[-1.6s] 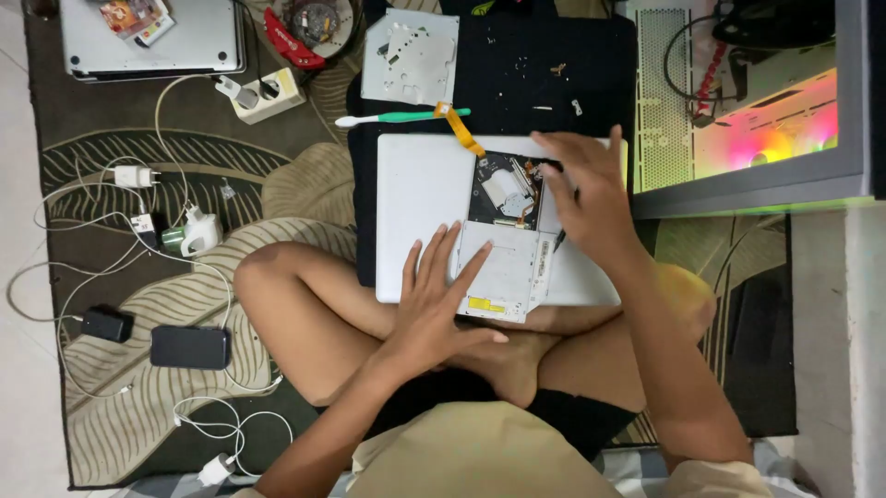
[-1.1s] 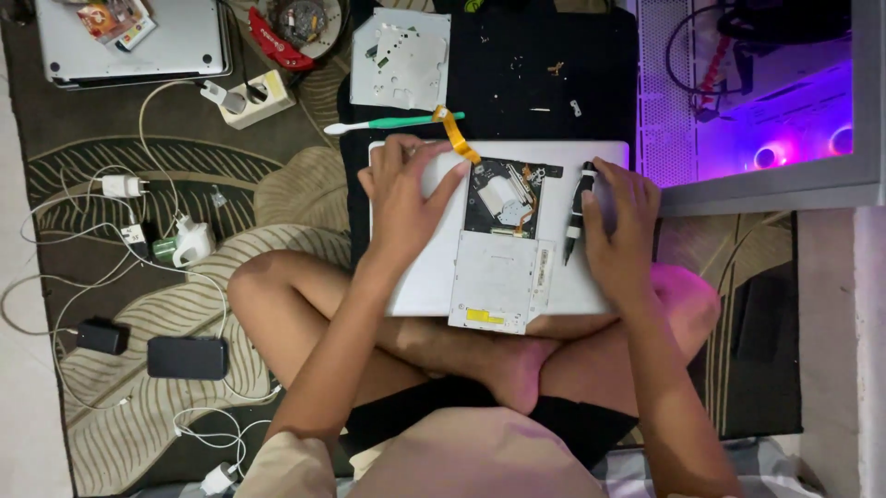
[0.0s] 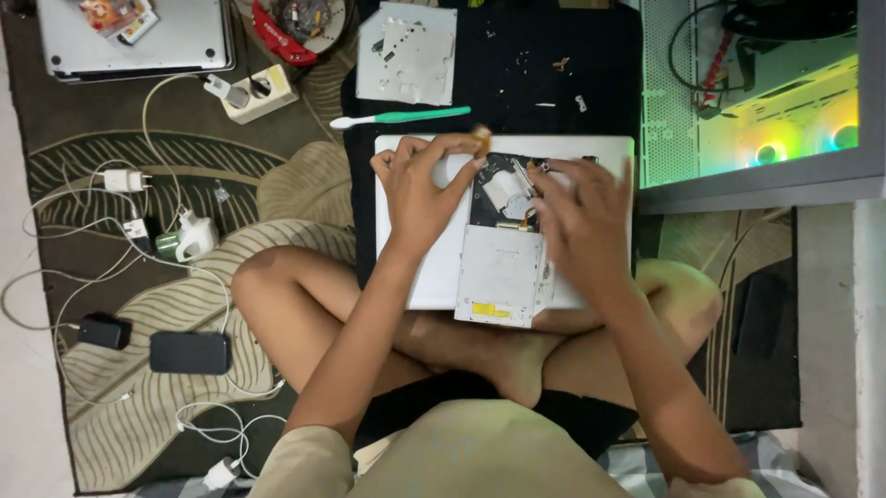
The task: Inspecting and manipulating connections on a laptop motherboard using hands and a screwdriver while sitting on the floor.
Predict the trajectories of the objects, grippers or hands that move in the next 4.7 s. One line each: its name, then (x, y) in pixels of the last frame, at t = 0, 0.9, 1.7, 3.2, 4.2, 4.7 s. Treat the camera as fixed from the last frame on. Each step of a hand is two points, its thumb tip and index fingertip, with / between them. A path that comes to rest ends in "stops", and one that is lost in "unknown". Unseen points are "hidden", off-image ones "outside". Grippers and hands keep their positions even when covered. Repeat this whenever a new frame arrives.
left hand: (480, 160)/(475, 145) (490, 178)/(479, 153) (493, 184)/(490, 166) (504, 213)/(482, 180) (496, 215)/(489, 172) (497, 213)/(490, 171)
right hand: (533, 200)/(529, 172) (508, 230)/(507, 197) (558, 219)/(551, 198) (519, 195)/(522, 194) (496, 287)/(501, 257) (495, 301)/(498, 269)

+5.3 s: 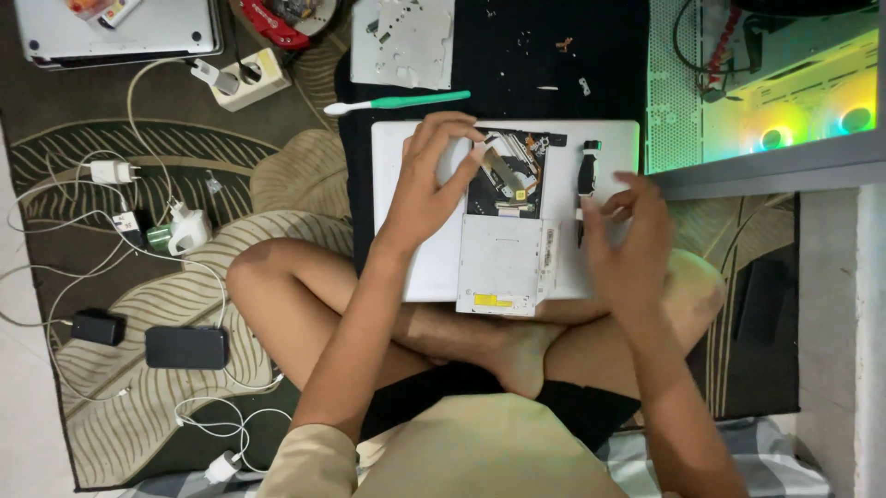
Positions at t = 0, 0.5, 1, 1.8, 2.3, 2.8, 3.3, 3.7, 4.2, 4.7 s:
small copper flex connector piece: (563, 44) (563, 44) (559, 43) (553, 42) (544, 180) (530, 182) (521, 182) (534, 180) (529, 203) (528, 204)
left hand: (481, 153)/(486, 139) (476, 142)/(469, 139) (478, 143)/(470, 141) (478, 144)/(471, 143) (504, 185)/(492, 153) (502, 181)/(495, 154) (501, 178)/(493, 154) (500, 179)/(492, 155) (504, 190)/(510, 151) (497, 175)/(509, 161)
right hand: (584, 200)/(613, 178) (591, 81)/(589, 69) (565, 40)/(564, 38) (565, 37)/(564, 34) (555, 183)/(548, 184) (538, 197)/(532, 179) (531, 198)/(522, 180) (544, 186)/(542, 171) (538, 234)/(534, 204) (533, 238)/(532, 202)

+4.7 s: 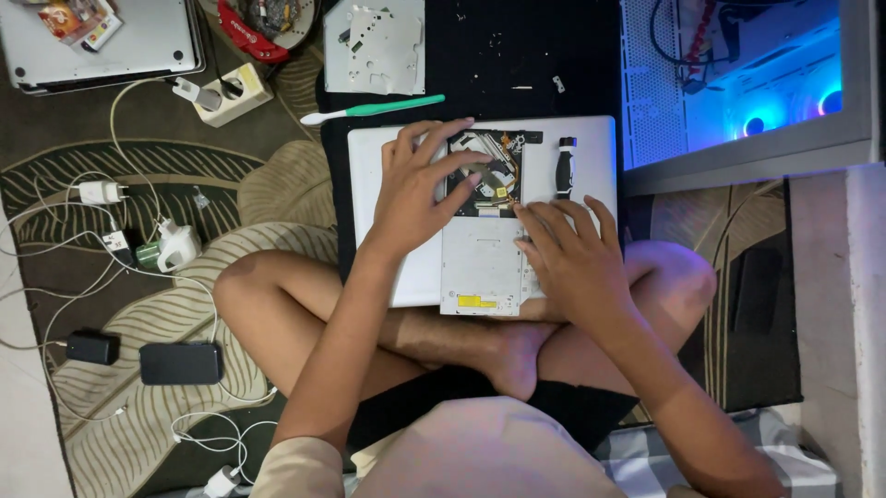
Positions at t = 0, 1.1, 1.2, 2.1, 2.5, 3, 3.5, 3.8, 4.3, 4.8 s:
left hand: (479, 178)/(490, 163) (508, 184)/(518, 164) (513, 185)/(522, 163) (511, 200)/(522, 170) (506, 209)/(521, 177) (474, 189)/(479, 158) (476, 208)/(490, 168) (475, 211)/(486, 164) (467, 202)/(482, 159) (469, 202)/(478, 162)
right hand: (518, 238)/(515, 203) (520, 237)/(515, 202) (520, 236)/(515, 197) (520, 237)/(517, 202) (539, 234)/(516, 197) (540, 245)/(521, 199) (542, 237)/(516, 201) (541, 237)/(513, 200) (533, 233)/(512, 199) (523, 249)/(477, 200)

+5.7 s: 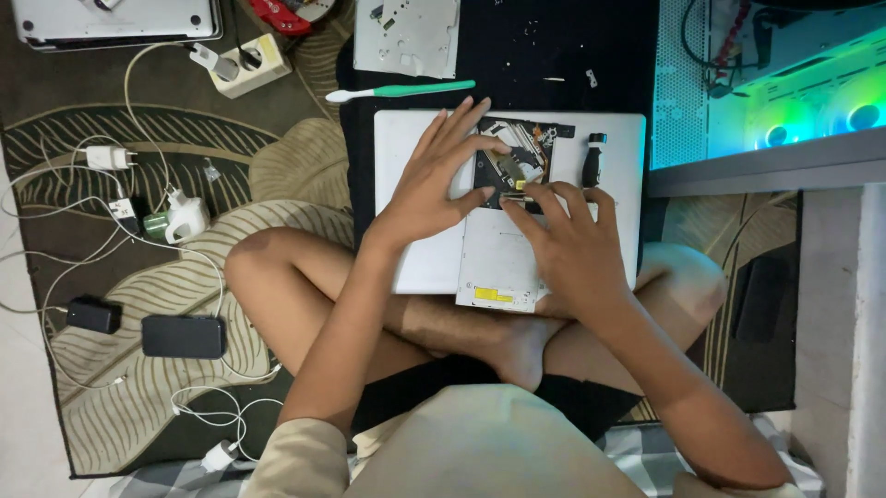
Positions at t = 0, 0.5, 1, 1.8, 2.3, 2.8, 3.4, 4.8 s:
opened optical drive with orange ribbon cable: (503, 213) (503, 214) (504, 209) (510, 186) (504, 183) (515, 205) (519, 219) (517, 217)
left hand: (492, 191)/(507, 152) (492, 190)/(508, 151) (493, 190)/(505, 148) (511, 172)/(500, 124) (509, 167)/(501, 133) (515, 190)/(509, 143) (521, 202)/(517, 143) (506, 186)/(515, 143)
right hand: (544, 298)/(509, 202) (539, 253)/(508, 200) (538, 231)/(505, 196) unknown

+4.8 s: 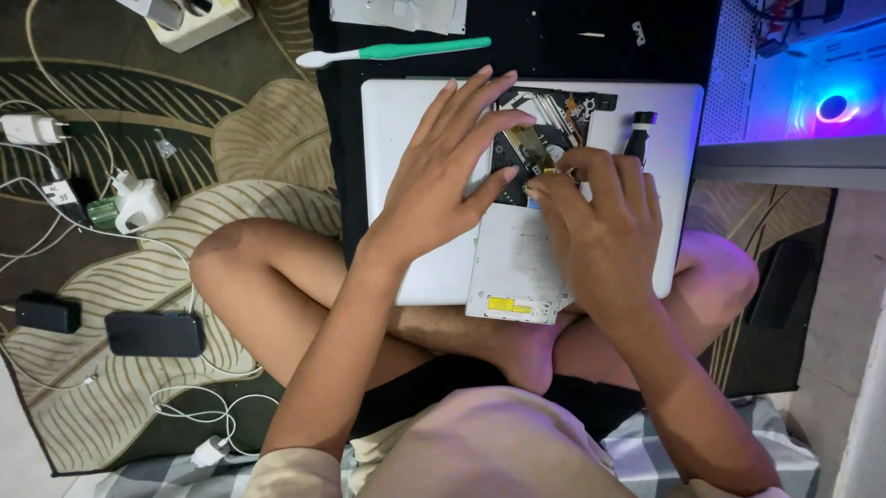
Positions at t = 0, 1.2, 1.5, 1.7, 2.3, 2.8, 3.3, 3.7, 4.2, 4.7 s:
left hand: (515, 170)/(529, 119) (515, 170)/(527, 114) (514, 166)/(525, 120) (529, 184)/(525, 121) (531, 185)/(524, 115) (529, 186)/(525, 104) (533, 188)/(524, 102) (535, 190)/(524, 99) (537, 182)/(531, 113) (521, 159)/(541, 127)
right hand: (539, 192)/(539, 181) (546, 192)/(540, 180) (581, 201)/(574, 185) (598, 216)/(590, 194) (585, 206)/(582, 182) (599, 214)/(581, 176) (597, 217)/(577, 175) (605, 214)/(580, 169) (595, 209)/(566, 163) (592, 211)/(563, 167)

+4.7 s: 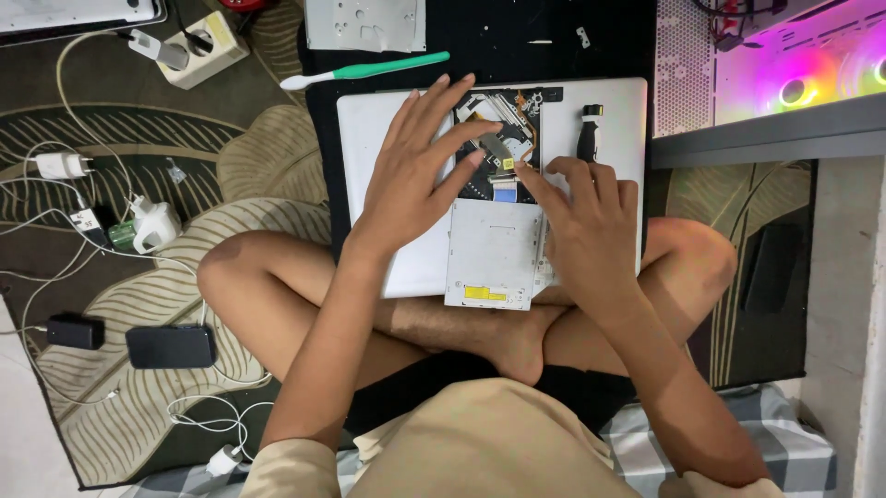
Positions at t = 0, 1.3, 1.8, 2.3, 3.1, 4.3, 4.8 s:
black and white screwdriver: (587, 137) (587, 137) (587, 137) (587, 137) (587, 137) outside outside
left hand: (483, 155)/(498, 125) (482, 142)/(480, 93) (504, 174)/(499, 137) (502, 170)/(494, 135) (506, 178)/(505, 149) (486, 157)/(480, 103) (485, 153)/(476, 99)
right hand: (557, 200)/(524, 161) (547, 211)/(512, 159) (549, 208)/(510, 156) (549, 209)/(514, 153) (570, 174)/(577, 140) outside outside

